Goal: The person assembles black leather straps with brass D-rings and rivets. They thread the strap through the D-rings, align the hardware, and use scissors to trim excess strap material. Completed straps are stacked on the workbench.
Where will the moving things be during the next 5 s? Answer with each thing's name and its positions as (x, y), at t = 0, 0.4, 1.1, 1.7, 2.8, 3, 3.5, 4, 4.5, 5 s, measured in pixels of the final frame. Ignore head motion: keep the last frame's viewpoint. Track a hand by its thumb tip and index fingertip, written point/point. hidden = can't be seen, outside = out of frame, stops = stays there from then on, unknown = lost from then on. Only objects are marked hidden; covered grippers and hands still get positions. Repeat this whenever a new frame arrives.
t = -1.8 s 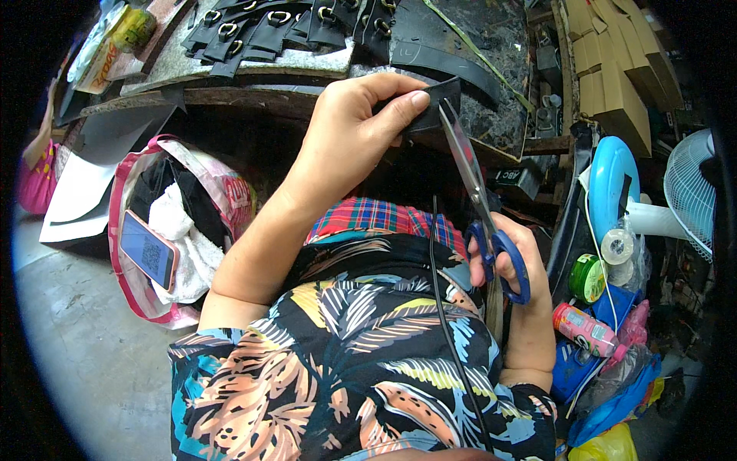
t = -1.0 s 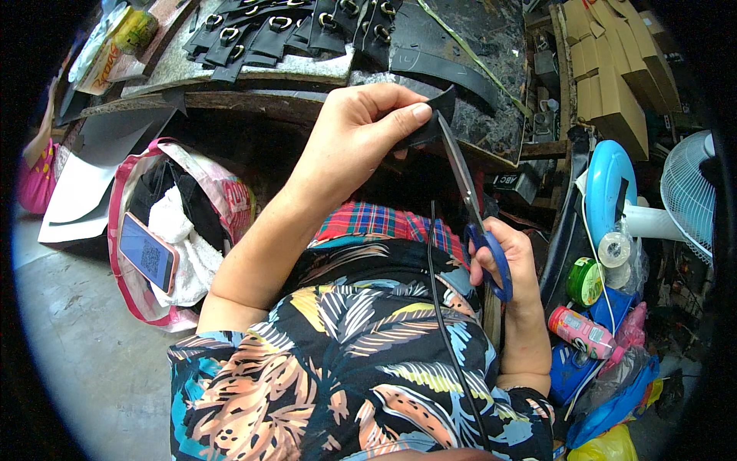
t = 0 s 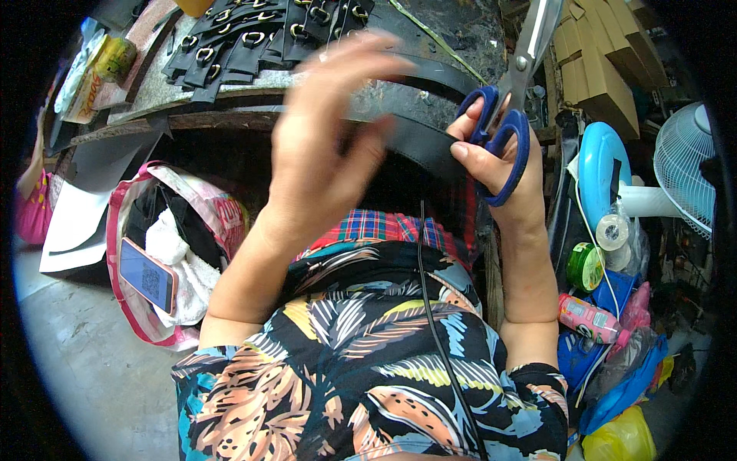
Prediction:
blue-handled scissors: (517, 81) (467, 146) (457, 194) (457, 192) (456, 198) (456, 203) (522, 128) (506, 93) (461, 190) (463, 192)
black leather strap: (415, 141) (362, 110) (361, 116) (360, 134) (361, 140) (360, 142) (405, 122) (426, 107) (403, 79) (406, 88)
left hand: (385, 119)/(386, 62) (370, 102)/(379, 97) (373, 105)/(381, 88) (373, 105)/(386, 101) (380, 114)/(390, 112) (380, 112)/(390, 109) (391, 114)/(390, 100) (408, 113)/(408, 102) (387, 91)/(394, 89) (390, 103)/(394, 94)
right hand: (452, 148)/(471, 111) (448, 214)/(457, 182) (473, 245)/(464, 228) (484, 248)/(466, 238) (455, 253)/(460, 241) (450, 250)/(460, 240) (471, 198)/(488, 156) (465, 137)/(499, 99) (458, 244)/(462, 225) (479, 242)/(462, 234)

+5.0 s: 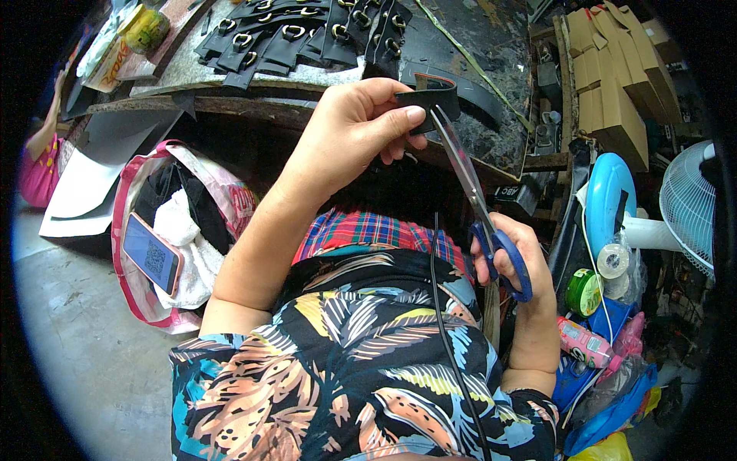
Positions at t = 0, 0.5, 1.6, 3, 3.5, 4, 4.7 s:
blue-handled scissors: (480, 207) (475, 210) (521, 33) (530, 99) (474, 195) (477, 208) (475, 209)
black leather strap: (442, 103) (440, 104) (476, 45) (467, 41) stops
black leather strap: (470, 95) (470, 95) (470, 95) (477, 130) (459, 106) (467, 104) (464, 112)
left hand: (422, 114)/(426, 106) (420, 114)/(427, 110) (447, 34)/(431, 25) (455, 113)/(452, 109) (426, 91)/(432, 90) (434, 103)/(436, 100) (429, 101)/(437, 106)
right hand: (493, 256)/(473, 248) (476, 253)/(471, 247) (493, 57)/(510, 40) (500, 147)/(513, 114) (477, 242)/(468, 231) (486, 246)/(464, 241) (472, 246)/(468, 244)

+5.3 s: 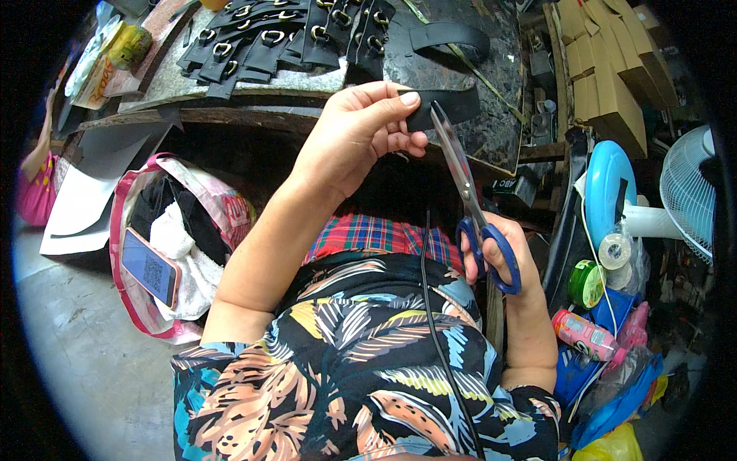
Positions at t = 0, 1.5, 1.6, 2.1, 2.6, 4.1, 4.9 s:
blue-handled scissors: (471, 202) (572, 128) (562, 118) (562, 121) (476, 199) (472, 208) (529, 174)
black leather strap: (451, 107) (494, 156) (490, 136) (455, 104) (433, 95) (444, 111) (444, 88)
left hand: (411, 95)/(421, 99) (444, 184)/(448, 169) (452, 178)/(456, 148) (426, 96)/(421, 83) (406, 94)/(413, 93) (418, 103)/(426, 109) (408, 93)/(414, 98)
right hand: (478, 242)/(463, 245) (501, 161)/(522, 135) (481, 156)/(508, 132) (518, 149)/(546, 130) (491, 245)/(464, 238) (475, 251)/(463, 249) (497, 220)/(511, 203)

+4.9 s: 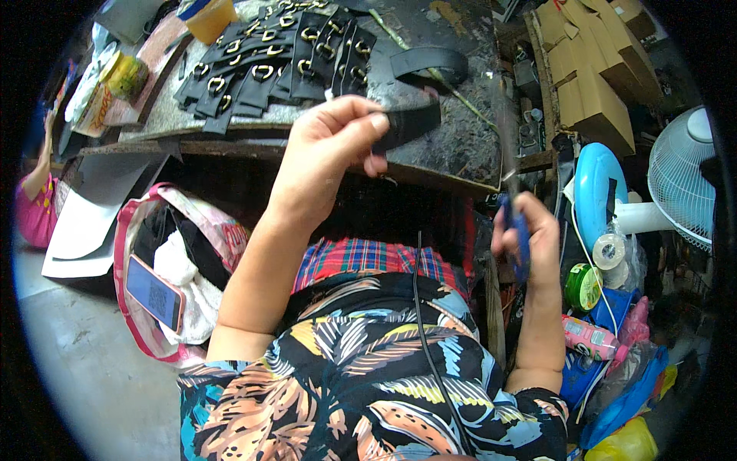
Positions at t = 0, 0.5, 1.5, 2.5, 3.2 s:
blue-handled scissors: (511, 188) (497, 50) outside (447, 17) hidden
black leather strap: (412, 122) (440, 72) (437, 39) (437, 39) hidden
left hand: (389, 122)/(396, 126) (397, 97)/(400, 61) outside (436, 89)/(446, 43) (450, 105)/(451, 93)
right hand: (483, 235)/(497, 217) (474, 90)/(491, 71) (467, 6)/(461, 19) (454, 29)/(466, 33) (264, 1)/outside

